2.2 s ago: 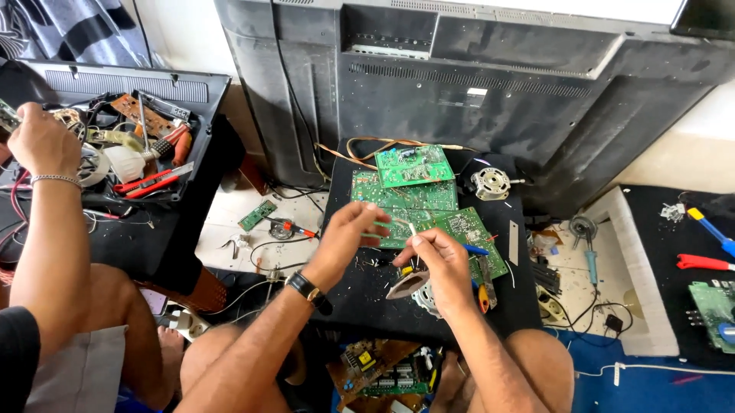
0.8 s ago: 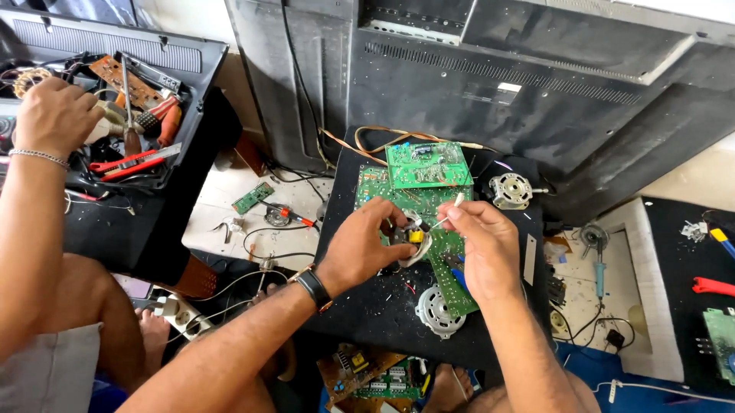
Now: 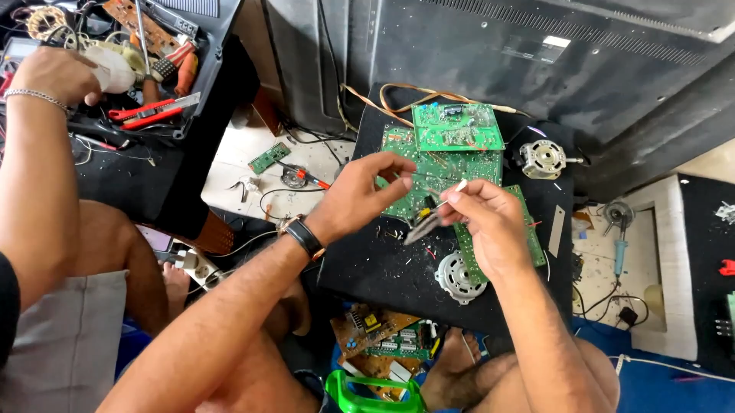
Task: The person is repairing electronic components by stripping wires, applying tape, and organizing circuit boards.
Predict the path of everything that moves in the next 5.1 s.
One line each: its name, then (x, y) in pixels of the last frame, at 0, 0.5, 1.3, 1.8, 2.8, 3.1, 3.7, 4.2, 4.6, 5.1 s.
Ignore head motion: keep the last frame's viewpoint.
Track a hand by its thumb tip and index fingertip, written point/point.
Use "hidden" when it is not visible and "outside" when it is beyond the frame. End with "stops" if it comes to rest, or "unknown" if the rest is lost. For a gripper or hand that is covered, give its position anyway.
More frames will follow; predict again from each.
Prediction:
white plastic housing with small circuit board and wires: (423, 225) (392, 230) (404, 240) stops
blue-handled cutting pliers: (503, 242) (503, 242) (503, 242) (493, 256) (479, 225) (459, 224) (454, 229) (453, 225) stops
left hand: (410, 181)/(416, 167) (426, 203)/(429, 193) (424, 204)/(424, 213) (441, 210)/(435, 224) (428, 210)/(429, 228) (432, 208)/(432, 227) (434, 211)/(433, 229) (432, 212)/(436, 226) (437, 206)/(435, 206) (441, 208)/(438, 209)
right hand: (448, 196)/(448, 195) (414, 218)/(415, 215) (534, 229)/(538, 230) (468, 255)/(495, 242) (450, 239)/(452, 225) (445, 230)/(444, 220) (440, 227)/(434, 225) (436, 229)/(437, 232) (438, 216)/(438, 208) (438, 218)/(437, 210)

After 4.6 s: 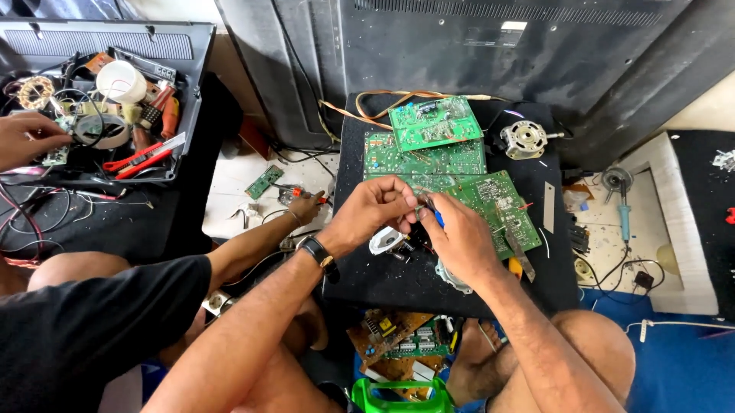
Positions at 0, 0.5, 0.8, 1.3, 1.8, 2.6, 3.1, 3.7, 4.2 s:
blue-handled cutting pliers: (435, 215) (435, 216) (436, 217) (436, 217) (435, 218) (436, 218) (434, 219) (434, 218) (501, 170)
left hand: (417, 201)/(416, 202) (421, 202)/(420, 204) (420, 203)/(419, 206) (419, 205)/(418, 205) (417, 208)/(415, 206) (418, 208)/(417, 207) (417, 208)/(419, 208) (413, 212)/(415, 212) (407, 230)/(420, 228)
right hand: (422, 210)/(421, 203) (423, 212)/(422, 205) (422, 214)/(423, 210) (422, 213)/(423, 209) (419, 212)/(422, 208) (420, 213)/(425, 209) (420, 212)/(425, 216) (416, 220)/(431, 243) (482, 162)/(481, 178)

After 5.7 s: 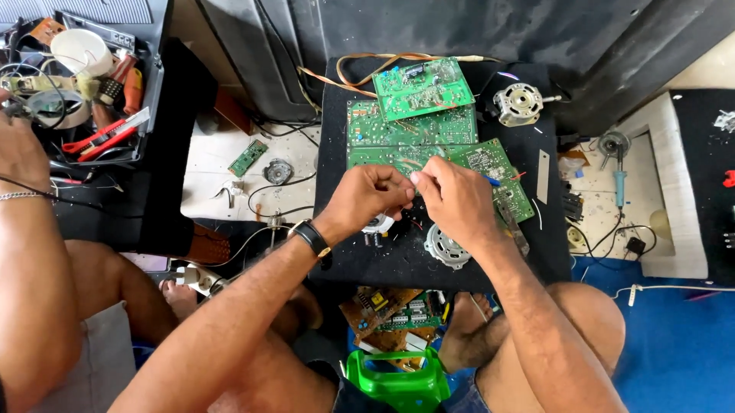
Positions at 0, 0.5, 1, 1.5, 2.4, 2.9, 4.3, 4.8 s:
left hand: (411, 196)/(414, 192) (410, 192)/(410, 188) (407, 201)/(406, 196) (414, 205)/(411, 204) (408, 197)/(413, 198) (411, 204)/(411, 202) (408, 194)/(407, 191) (413, 208)/(416, 209)
right hand: (415, 177)/(429, 185) (433, 161)/(434, 184) (418, 189)/(412, 188) (421, 191)/(426, 202) (425, 193)/(426, 200) (423, 193)/(426, 202) (421, 189)/(412, 179) (422, 180)/(429, 190)

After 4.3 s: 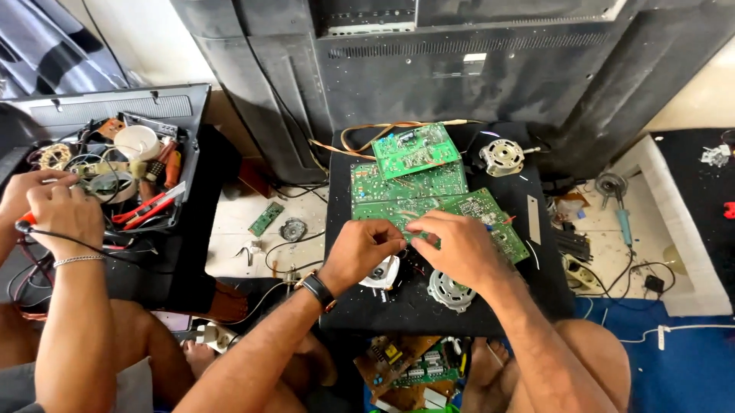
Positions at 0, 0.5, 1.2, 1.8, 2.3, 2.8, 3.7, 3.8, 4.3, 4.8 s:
blue-handled cutting pliers: (487, 227) (487, 227) (448, 226) (426, 230) (422, 231) (417, 232) (412, 233) stops
left hand: (404, 243)/(404, 240) (409, 255)/(412, 256) (397, 234)/(401, 235) (392, 227)/(398, 233) (391, 226)/(396, 232) (392, 228)/(396, 234) (393, 229)/(393, 227) stops
right hand: (415, 237)/(407, 229) (416, 229)/(423, 238) (440, 255)/(459, 219) (429, 251)/(427, 229) (430, 251)/(423, 228) (425, 249)/(416, 228) (408, 235)/(416, 238) (405, 236)/(416, 239) (407, 237)/(412, 227) (406, 233)/(409, 229)

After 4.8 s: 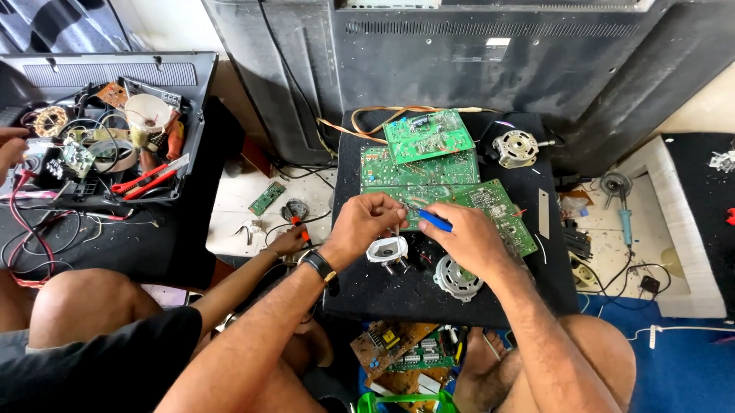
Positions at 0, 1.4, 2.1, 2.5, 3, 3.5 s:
blue-handled cutting pliers: (433, 219) (445, 211) (445, 209) (441, 230) (441, 230) hidden
left hand: (405, 214)/(405, 212) (405, 217)/(406, 217) (407, 218)/(410, 219) (412, 225)/(416, 227) (419, 239)/(417, 231) (417, 235)/(423, 232)
right hand: (420, 219)/(422, 216) (438, 213)/(440, 207) (433, 218)/(461, 189) (412, 227)/(410, 212) (420, 221)/(422, 225) (432, 220)/(439, 222)

